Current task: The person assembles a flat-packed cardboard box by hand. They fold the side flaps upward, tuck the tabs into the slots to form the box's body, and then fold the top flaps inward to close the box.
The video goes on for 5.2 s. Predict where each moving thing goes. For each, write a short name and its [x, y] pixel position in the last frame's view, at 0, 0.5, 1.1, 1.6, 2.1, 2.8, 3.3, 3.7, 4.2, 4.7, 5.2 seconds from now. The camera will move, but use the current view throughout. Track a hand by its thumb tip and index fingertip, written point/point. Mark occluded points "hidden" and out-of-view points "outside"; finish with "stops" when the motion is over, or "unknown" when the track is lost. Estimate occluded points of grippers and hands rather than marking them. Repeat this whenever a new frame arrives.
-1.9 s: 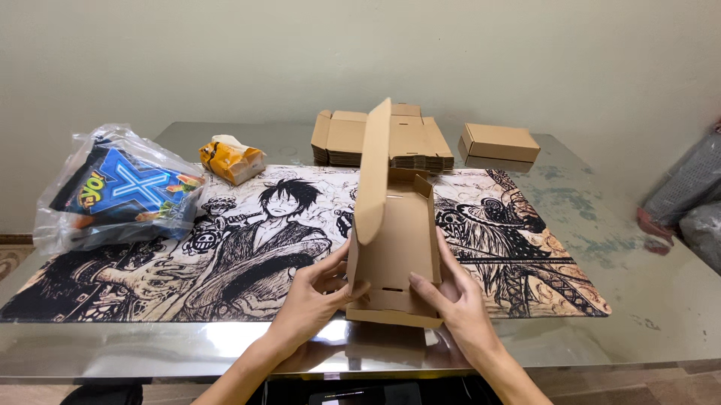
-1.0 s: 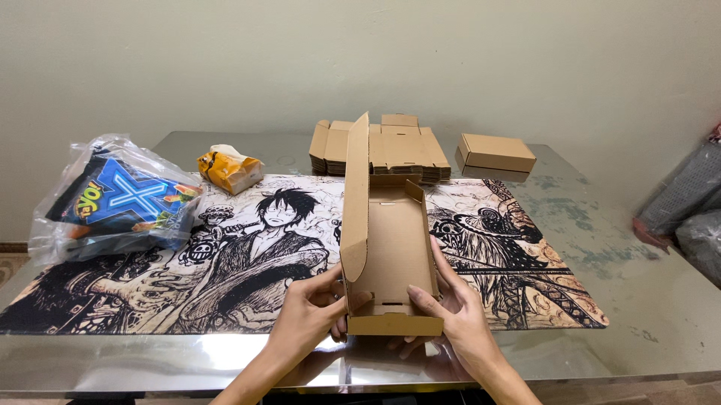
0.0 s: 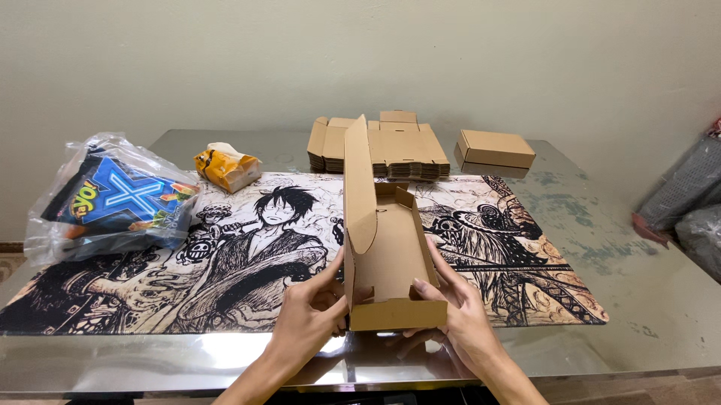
brown cardboard mailer box: [389, 254] [387, 259] [374, 259] [372, 259] [371, 260] [376, 259] [376, 258] [376, 258] [377, 257] [383, 245] [395, 232]
left hand: [351, 304]/[343, 250] [350, 310]/[346, 258] [349, 281]/[357, 292] [342, 280]/[332, 314] [336, 281]/[328, 318] [344, 282]/[333, 315] [351, 286]/[358, 290] [352, 286]/[348, 307] [346, 286]/[349, 294] [350, 300]/[341, 253] [371, 325]/[348, 247]
right hand: [416, 290]/[428, 243] [419, 285]/[425, 243] [435, 311]/[423, 248] [425, 360]/[419, 244] [401, 340]/[419, 245] [409, 329]/[421, 244] [406, 326]/[422, 245] [407, 324]/[421, 246] [408, 316]/[417, 250] [415, 301]/[422, 250] [423, 284]/[437, 246]

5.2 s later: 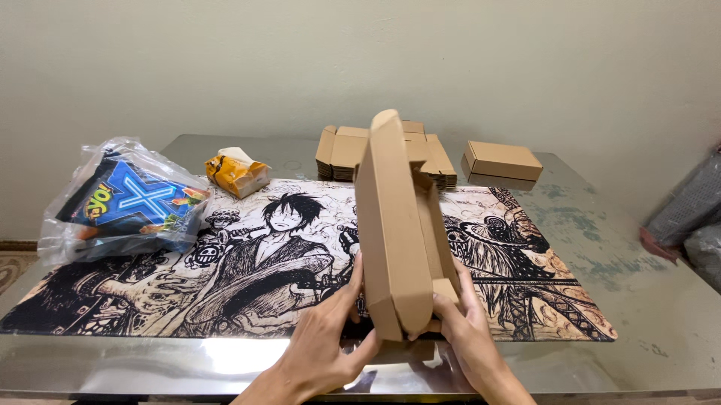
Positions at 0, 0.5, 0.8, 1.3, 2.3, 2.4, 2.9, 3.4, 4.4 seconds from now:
brown cardboard mailer box: [403, 242] [391, 231] [391, 241] [374, 241] [373, 242] [373, 243] [373, 229] [396, 233] [397, 231]
left hand: [378, 335]/[356, 255] [369, 286]/[375, 320] [369, 296]/[370, 325] [357, 292]/[364, 319] [333, 357]/[360, 302] [353, 304]/[354, 322] [360, 291]/[364, 312] [361, 286]/[358, 278] [344, 299]/[348, 273]
right hand: [430, 295]/[444, 257] [400, 299]/[405, 284] [391, 300]/[387, 325] [362, 329]/[379, 286] [366, 332]/[377, 293] [365, 332]/[377, 298] [374, 321]/[385, 303] [381, 310]/[386, 303] [380, 312]/[387, 310]

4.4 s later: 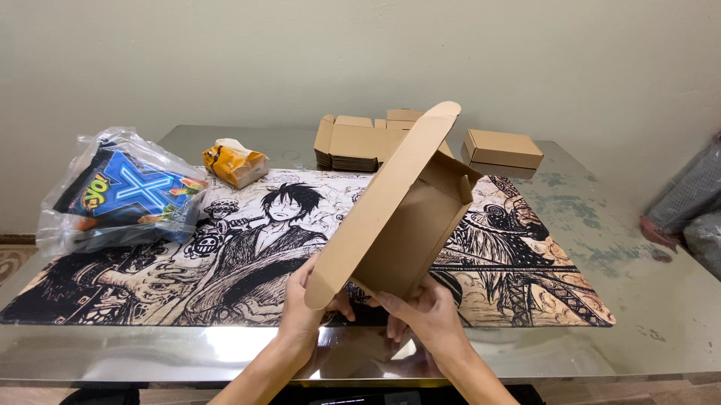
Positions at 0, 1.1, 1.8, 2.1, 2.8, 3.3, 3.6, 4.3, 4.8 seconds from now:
brown cardboard mailer box: [397, 219] [411, 241] [395, 215] [403, 236] [366, 294] [367, 294] [443, 211] [433, 225] [417, 232]
left hand: [344, 288]/[348, 262] [386, 317]/[336, 239] [301, 245]/[345, 246] [298, 243]/[339, 240] [302, 260]/[294, 286] [299, 253]/[310, 277] [355, 268]/[325, 226] [371, 289]/[365, 243] [369, 290]/[364, 254]
right hand: [380, 300]/[387, 298] [388, 294]/[384, 305] [480, 243]/[430, 248] [490, 253]/[441, 261] [421, 308]/[404, 269] [457, 302]/[408, 271] [471, 254]/[462, 253] [445, 270]/[441, 265] [434, 274]/[424, 266]

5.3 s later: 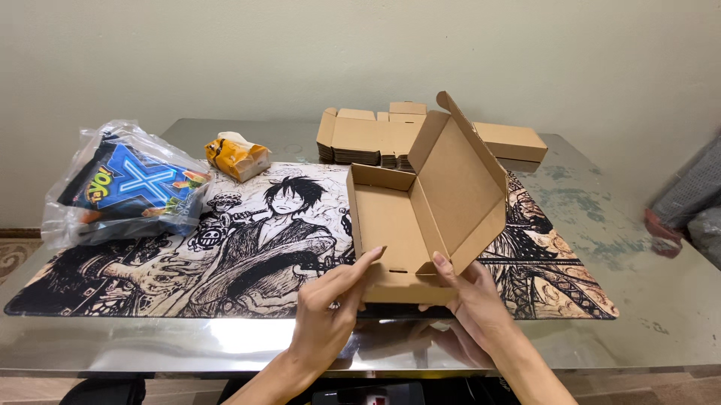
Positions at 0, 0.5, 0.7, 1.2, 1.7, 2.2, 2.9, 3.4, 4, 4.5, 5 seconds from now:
brown cardboard mailer box: [419, 223] [426, 217] [426, 218] [425, 221] [426, 222] [419, 206] [420, 203] [446, 232] [435, 255] [447, 259] [442, 251]
left hand: [371, 285]/[377, 253] [374, 291]/[379, 246] [387, 294]/[381, 247] [389, 303]/[384, 264] [394, 304]/[389, 268] [386, 297]/[379, 303] [397, 304]/[356, 259] [407, 328]/[411, 307] [402, 334]/[380, 322] [396, 340]/[394, 333] [403, 332]/[373, 336]
right hand: [436, 264]/[432, 262] [437, 263]/[431, 258] [438, 264]/[429, 256] [443, 257]/[434, 264] [465, 251]/[441, 263] [476, 261]/[429, 243] [433, 264]/[430, 256] [408, 276]/[407, 273] [400, 290]/[410, 284] [402, 286]/[407, 277] [404, 285]/[415, 278]

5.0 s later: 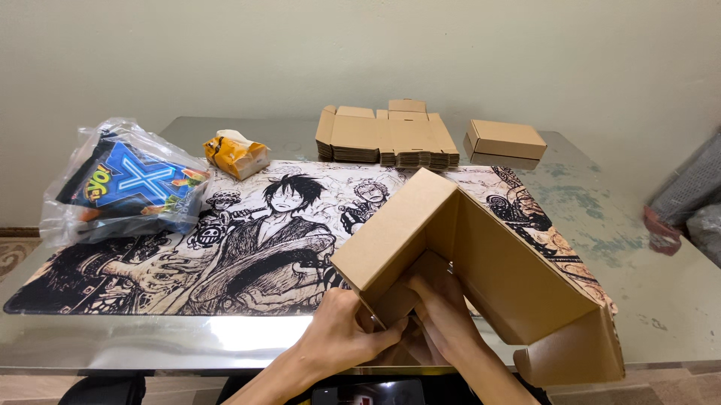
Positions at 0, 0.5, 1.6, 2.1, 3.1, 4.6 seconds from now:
brown cardboard mailer box: [442, 247] [437, 244] [425, 235] [418, 228] [429, 228] [392, 240]
left hand: [402, 328]/[373, 333] [400, 332]/[371, 334] [401, 328]/[382, 322] [400, 326]/[382, 323] [398, 326]/[383, 319] [348, 274]/[340, 284]
right hand: [403, 282]/[415, 275] [406, 284]/[417, 270] [403, 284]/[408, 279] [403, 277]/[402, 267] [404, 286]/[420, 278] [448, 248]/[426, 259]

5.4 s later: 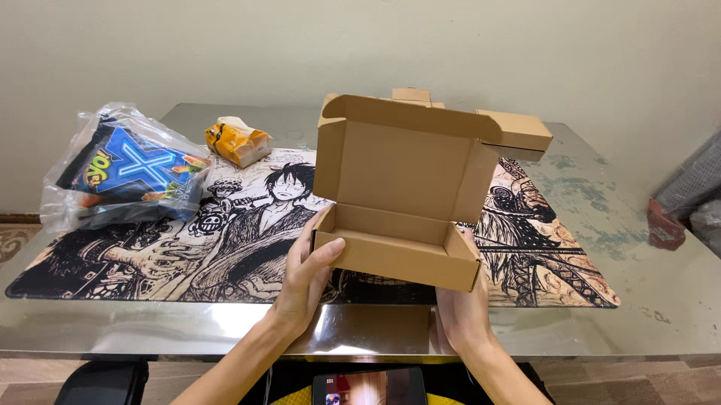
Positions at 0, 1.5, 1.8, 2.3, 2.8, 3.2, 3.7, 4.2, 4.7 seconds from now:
brown cardboard mailer box: [399, 214] [399, 217] [400, 222] [393, 252] [377, 254] [378, 255] [382, 250] stops
left hand: [338, 249]/[335, 210] [356, 253]/[339, 232] [357, 254]/[331, 218] [353, 251]/[330, 272] [334, 237]/[322, 225] [336, 237]/[325, 229] [336, 235]/[319, 212] [335, 238]/[307, 202] [337, 239]/[309, 200]
right hand: [470, 243]/[448, 227] [460, 253]/[455, 238] [465, 260]/[460, 245] [457, 267]/[451, 261] [455, 258]/[455, 234] [438, 258]/[442, 237] [442, 255]/[469, 235] [440, 253]/[462, 233] [442, 252]/[464, 231]

